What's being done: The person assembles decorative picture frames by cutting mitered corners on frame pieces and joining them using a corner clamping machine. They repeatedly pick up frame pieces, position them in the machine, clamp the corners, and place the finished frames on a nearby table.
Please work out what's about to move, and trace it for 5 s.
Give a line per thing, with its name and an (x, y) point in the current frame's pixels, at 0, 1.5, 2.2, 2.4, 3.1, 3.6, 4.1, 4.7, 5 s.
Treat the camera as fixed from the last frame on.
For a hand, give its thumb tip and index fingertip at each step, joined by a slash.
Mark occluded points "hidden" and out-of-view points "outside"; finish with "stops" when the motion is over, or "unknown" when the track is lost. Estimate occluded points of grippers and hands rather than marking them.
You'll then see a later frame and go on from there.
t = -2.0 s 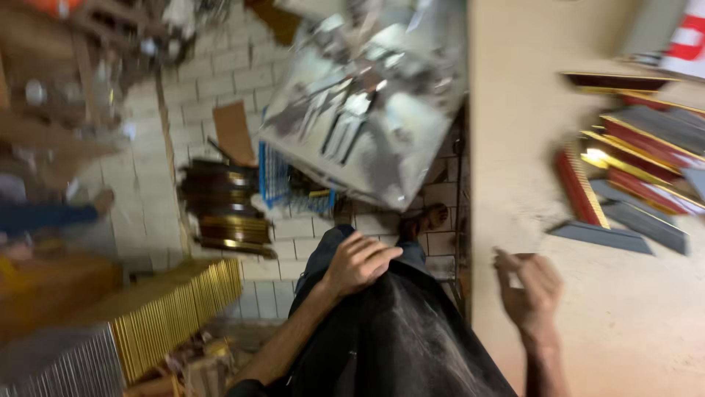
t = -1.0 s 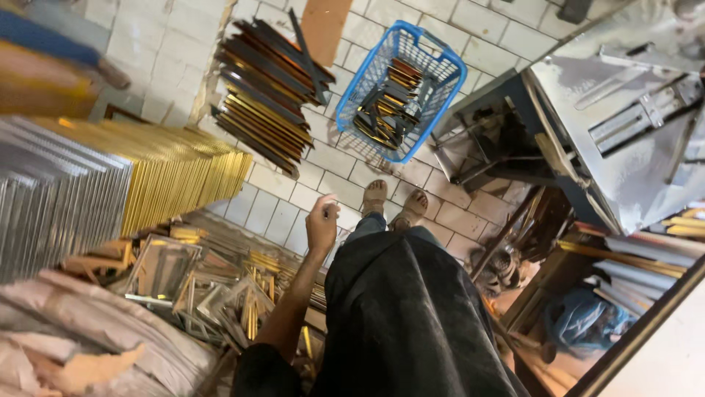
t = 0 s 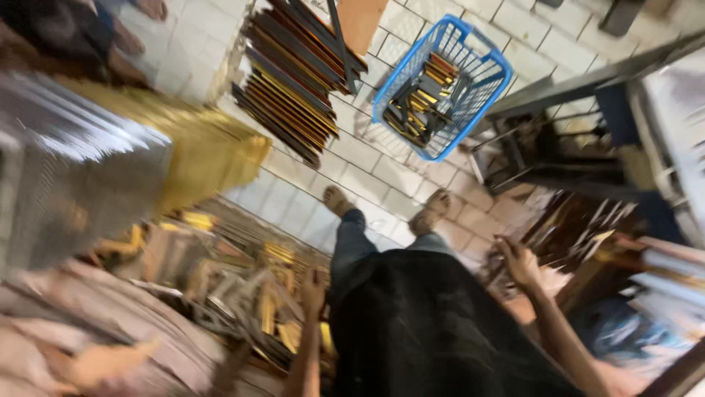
bundle of long red-and-gold frame strips: (286, 116) (286, 116) (293, 112) (293, 117) (292, 125) (300, 117) (287, 121) (254, 133) (255, 98)
left hand: (322, 257)/(316, 250) (294, 119)/(283, 143) (319, 124)/(314, 137) (318, 132)/(311, 153) (311, 139)/(308, 151) (325, 143)/(321, 143) (331, 156)/(314, 152) (355, 188)/(334, 186) (348, 191)/(328, 170)
right hand: (495, 236)/(492, 231) (310, 98)/(318, 76) (320, 131)/(326, 115) (323, 142)/(326, 125) (315, 154)/(317, 128) (326, 156)/(324, 133) (333, 176)/(330, 150) (340, 186)/(331, 155) (345, 206)/(346, 183)

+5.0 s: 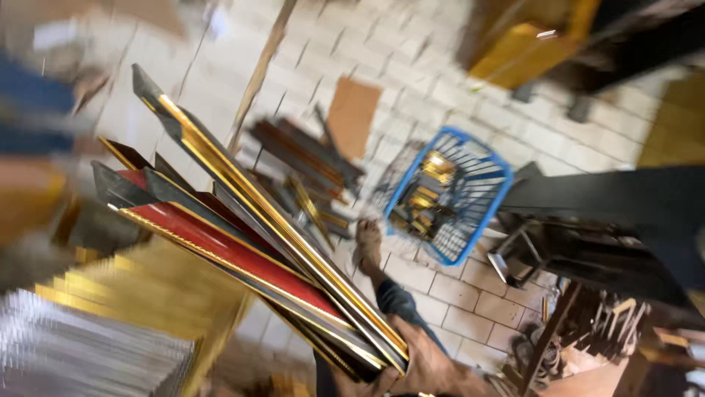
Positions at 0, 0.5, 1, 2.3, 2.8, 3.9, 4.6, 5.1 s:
bundle of long red-and-gold frame strips: (264, 248) (420, 319) outside outside outside outside outside outside
left hand: (394, 350)/(359, 319) outside outside outside outside outside outside outside
right hand: (393, 371)/(386, 335) outside outside outside outside outside outside outside

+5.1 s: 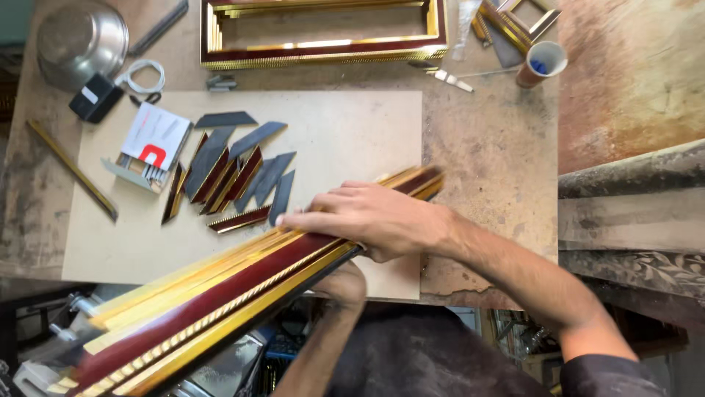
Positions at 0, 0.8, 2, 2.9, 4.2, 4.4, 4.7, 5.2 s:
bundle of long red-and-gold frame strips: (248, 287) (361, 220) (407, 200) (399, 284) stops
long red-and-gold frame strip: hidden hidden (431, 198) (490, 195) (244, 348) (246, 348) (243, 351) (239, 357)
short mitered red-and-gold frame piece: (282, 196) (282, 196) (282, 196) (268, 202) (158, 392) (158, 394) (158, 395) outside
left hand: (321, 250)/(308, 224) (360, 254)/(387, 259) (418, 235)/(374, 218) (273, 222)/(261, 211) (188, 396)/(170, 394) outside/(169, 396) (187, 395)/(160, 394) outside
right hand: (361, 239)/(294, 218) (350, 222)/(317, 223) (443, 217)/(448, 196) (490, 213)/(500, 198) (221, 355)/(204, 346) (217, 350)/(201, 342) (209, 352)/(197, 346) (229, 235)/(212, 234)

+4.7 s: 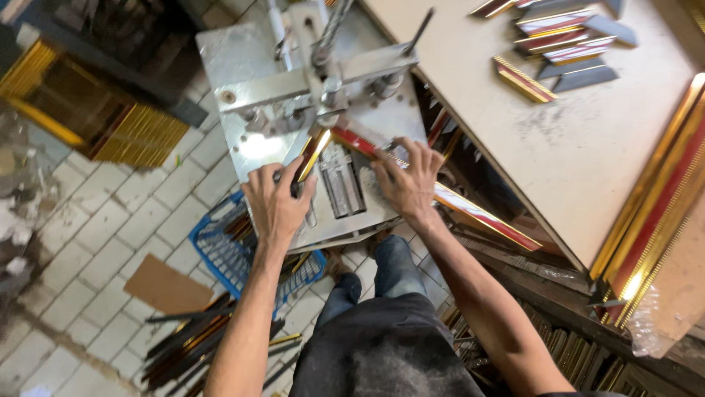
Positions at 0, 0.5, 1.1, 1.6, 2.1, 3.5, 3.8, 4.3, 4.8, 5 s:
short mitered red-and-gold frame piece: (313, 156) (304, 167) hidden hidden hidden (291, 176) (301, 166) (307, 160) stops
small silver strip of V-nails: hidden hidden hidden hidden hidden hidden (511, 51) (398, 217) (357, 186) (340, 162)
left hand: (313, 180)/(298, 157) (277, 201)/(252, 191) (267, 215)/(247, 207) (272, 208)/(252, 200) (273, 205)/(255, 197) (279, 196)/(260, 190) (285, 193)/(262, 184) (327, 217)/(320, 208) (356, 204)/(328, 167) (358, 210)/(326, 169)
right hand: (374, 163)/(378, 148) (537, 81)/(529, 64) (491, 16)/(472, 4) outside outside (472, 17)/(457, 5) (513, 40)/(492, 49) (403, 216)/(394, 210) (359, 197)/(356, 186) (349, 184)/(349, 175)

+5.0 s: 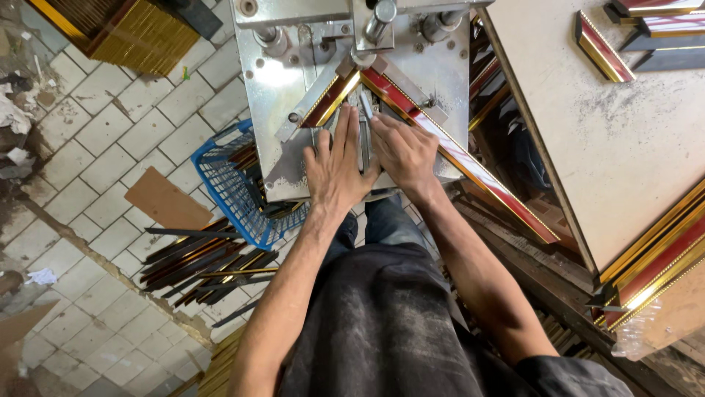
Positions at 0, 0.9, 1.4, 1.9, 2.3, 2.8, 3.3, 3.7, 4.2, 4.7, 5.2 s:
long red-and-gold frame strip: (458, 157) (458, 157) (458, 157) (459, 158) (455, 160) (458, 159) (465, 167) (448, 222) (642, 162) stops
short mitered red-and-gold frame piece: (332, 99) (332, 99) (332, 99) (334, 97) (340, 100) (339, 98) (340, 95) (338, 178) outside hidden hidden
long red-and-gold frame strip: hidden hidden hidden hidden hidden hidden hidden hidden outside outside (484, 214)
short mitered red-and-gold frame piece: (603, 47) (603, 47) (603, 47) (603, 47) (603, 47) (603, 47) (603, 47) (603, 47) (603, 47) (521, 104) (328, 129)
left hand: (375, 163)/(349, 111) (363, 152)/(354, 140) (362, 153)/(356, 145) (332, 133)/(322, 111) (331, 131)/(324, 108) (335, 130)/(323, 106) (331, 126)/(320, 108) (306, 193)/(300, 182) (515, 92)/(548, 54) (470, 114)/(459, 106) (313, 148)/(306, 136)
right hand: (372, 134)/(375, 123) (369, 134)/(372, 127) (360, 129)/(366, 111) (397, 120)/(401, 97) (405, 128)/(403, 108) (403, 122)/(403, 103) (395, 118)/(400, 95) (470, 242)/(462, 221) (658, 188)/outside outside (493, 230)/(493, 209)

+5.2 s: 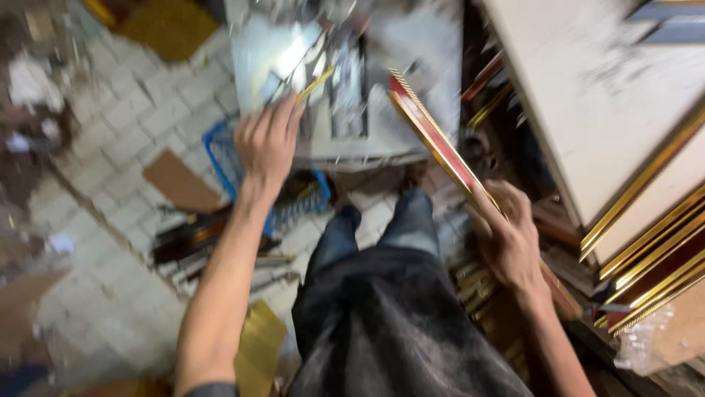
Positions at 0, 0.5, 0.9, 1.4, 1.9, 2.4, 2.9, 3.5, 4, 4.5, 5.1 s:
long red-and-gold frame strip: (644, 176) (644, 176) (644, 176) (644, 176) (644, 176) (644, 176) (663, 133) (572, 199) (343, 185) (326, 210) (327, 188)
short mitered red-and-gold frame piece: hidden hidden hidden hidden hidden hidden hidden outside (396, 46) (391, 68) (377, 65)
long red-and-gold frame strip: (476, 193) (457, 137) (447, 133) (448, 129) (444, 141) (373, 197) (448, 204) (400, 246) (298, 254) (250, 156) (263, 142)
short mitered red-and-gold frame piece: (311, 88) (319, 65) (325, 57) (323, 53) (310, 71) (278, 242) (361, 208) (210, 269) (185, 311) (157, 278) (177, 237)
left hand: (302, 115)/(295, 103) (321, 92)/(312, 71) (322, 100)/(313, 77) (326, 96)/(313, 77) (306, 103)/(294, 94) (367, 192)/(377, 174) (438, 190)/(436, 170) (362, 220)/(372, 200) (295, 247)/(285, 240) (269, 155)/(268, 127) (322, 98)/(313, 74)
right hand: (486, 213)/(486, 188) (419, 108)/(418, 92) (392, 94)/(395, 71) (389, 85)/(400, 80) (432, 152)/(452, 111) (596, 164)/(658, 153) (632, 159)/(672, 157) (579, 186)/(555, 190) (397, 114)/(441, 88) (399, 95)/(408, 80) (383, 87)/(388, 64)

